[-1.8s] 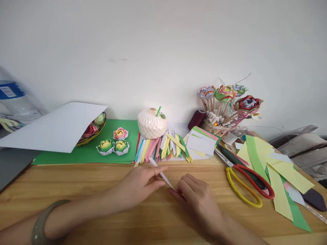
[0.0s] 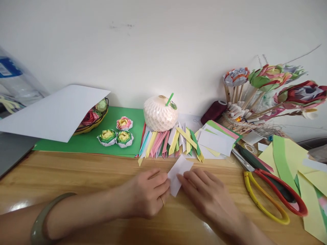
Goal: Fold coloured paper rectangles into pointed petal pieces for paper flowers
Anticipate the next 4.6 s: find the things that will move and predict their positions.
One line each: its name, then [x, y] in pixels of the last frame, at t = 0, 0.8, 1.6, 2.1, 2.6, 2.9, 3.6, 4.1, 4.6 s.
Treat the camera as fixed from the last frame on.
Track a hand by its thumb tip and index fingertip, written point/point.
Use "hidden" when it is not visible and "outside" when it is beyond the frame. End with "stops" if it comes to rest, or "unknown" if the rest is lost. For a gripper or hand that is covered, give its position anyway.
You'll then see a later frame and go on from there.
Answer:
small white folded paper: [178, 174] [181, 172] [180, 169] [181, 169] [176, 179] [176, 177] [184, 195] [182, 197] [179, 197]
left hand: [168, 191]/[168, 190] [166, 188]/[165, 189] [166, 189]/[161, 192] [168, 189]/[171, 185] [166, 179]/[167, 175] [168, 181]/[168, 179] [166, 181]/[172, 177] [177, 184]/[173, 175] [169, 175]/[171, 174]
right hand: [185, 184]/[180, 182] [179, 188]/[183, 194] [181, 180]/[184, 189] [181, 180]/[182, 186] [183, 193]/[173, 190] [180, 189]/[170, 189] [182, 173]/[184, 179] [183, 174]/[182, 181] [183, 175]/[176, 170]

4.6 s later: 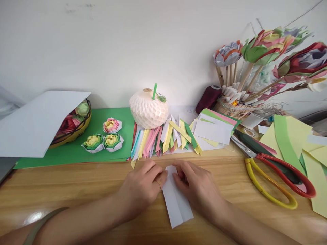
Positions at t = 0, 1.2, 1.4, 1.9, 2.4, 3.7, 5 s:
small white folded paper: [177, 197] [177, 196] [176, 197] [175, 199] [175, 198] [177, 171] [176, 169]
left hand: [164, 175]/[167, 173] [166, 179]/[168, 175] [165, 178]/[167, 175] [164, 177]/[170, 172] [162, 177]/[169, 175] [166, 184]/[165, 185] [166, 188]/[165, 191]
right hand: [179, 171]/[172, 168] [177, 171]/[173, 167] [176, 171]/[172, 174] [178, 178]/[169, 173] [178, 178]/[168, 174] [183, 181]/[182, 187] [182, 178]/[185, 187]

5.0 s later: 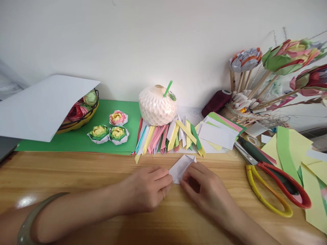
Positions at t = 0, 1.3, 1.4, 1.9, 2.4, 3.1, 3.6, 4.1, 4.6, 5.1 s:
small white folded paper: [180, 168] [178, 180] [178, 180] [186, 192] [185, 193] [184, 195] [185, 194] [182, 183] [176, 168] [175, 169]
left hand: [170, 186]/[167, 188] [171, 178]/[171, 176] [171, 180]/[171, 179] [167, 182]/[174, 178] [167, 180]/[174, 177] [168, 181]/[177, 176] [168, 180]/[175, 177] [165, 178]/[168, 175] [167, 175]/[163, 177] [162, 173]/[162, 178]
right hand: [186, 178]/[188, 187] [180, 197]/[172, 189] [180, 196]/[172, 189] [185, 171]/[182, 169] [185, 174]/[180, 175] [187, 182]/[177, 179] [193, 177]/[182, 177] [204, 170]/[194, 173] [193, 174]/[187, 169] [190, 177]/[186, 179]

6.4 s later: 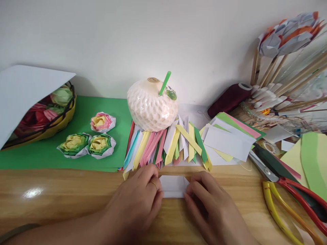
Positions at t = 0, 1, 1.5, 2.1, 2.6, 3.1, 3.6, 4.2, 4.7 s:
small white folded paper: [173, 186] [173, 186] [174, 187] [172, 190] [169, 213] [171, 205] [174, 207] [171, 202] [172, 198]
left hand: [157, 186]/[157, 195] [154, 185]/[154, 191] [165, 199]/[170, 194] [148, 198]/[154, 196] [166, 212]/[171, 193] [160, 203]/[167, 199] [158, 220]/[163, 206] [158, 216]/[157, 207] [155, 200]/[156, 204]
right hand: [189, 192]/[187, 201] [192, 192]/[185, 198] [195, 209]/[178, 202] [207, 213]/[190, 214] outside [190, 205]/[180, 197] [192, 204]/[183, 202] [189, 209]/[184, 204] [189, 209]/[186, 210]

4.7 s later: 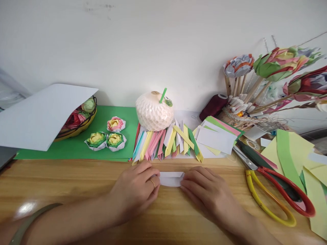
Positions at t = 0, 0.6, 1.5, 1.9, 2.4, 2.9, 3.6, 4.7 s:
small white folded paper: [171, 179] [171, 177] [170, 177] [174, 178] [176, 179] [175, 181] [178, 181] [172, 184]
left hand: [158, 179]/[159, 184] [161, 175]/[159, 182] [160, 173]/[163, 176] [160, 192]/[170, 184] [161, 200]/[173, 192] [161, 202]/[173, 192] [158, 200]/[172, 193] [163, 197]/[165, 195]
right hand: [184, 185]/[183, 188] [183, 176]/[182, 184] [184, 183]/[175, 180] [187, 182]/[179, 177] [189, 175]/[185, 175] [186, 172]/[188, 178] [189, 175]/[189, 180] [182, 191]/[177, 190]

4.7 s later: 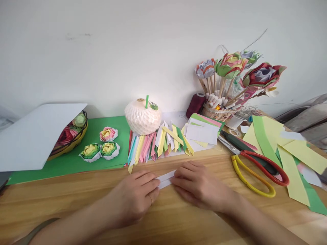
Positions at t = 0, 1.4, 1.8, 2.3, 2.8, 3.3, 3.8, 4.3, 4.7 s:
small white folded paper: [166, 180] [165, 179] [164, 181] [162, 187] [166, 182] [165, 179] [169, 181] [192, 132] hidden
left hand: [158, 191]/[161, 190] [156, 179]/[157, 178] [157, 181]/[157, 184] [164, 185]/[162, 192] [158, 179]/[165, 188] [154, 180]/[167, 170] [157, 181]/[162, 179] [157, 185]/[159, 182] [158, 187]/[160, 185]
right hand: [176, 183]/[172, 184] [173, 176]/[175, 175] [168, 181]/[168, 184] [168, 184]/[167, 194] [176, 178]/[165, 185] [177, 177]/[167, 170] [179, 175]/[174, 172] [198, 138]/[193, 137] [205, 139]/[203, 130]

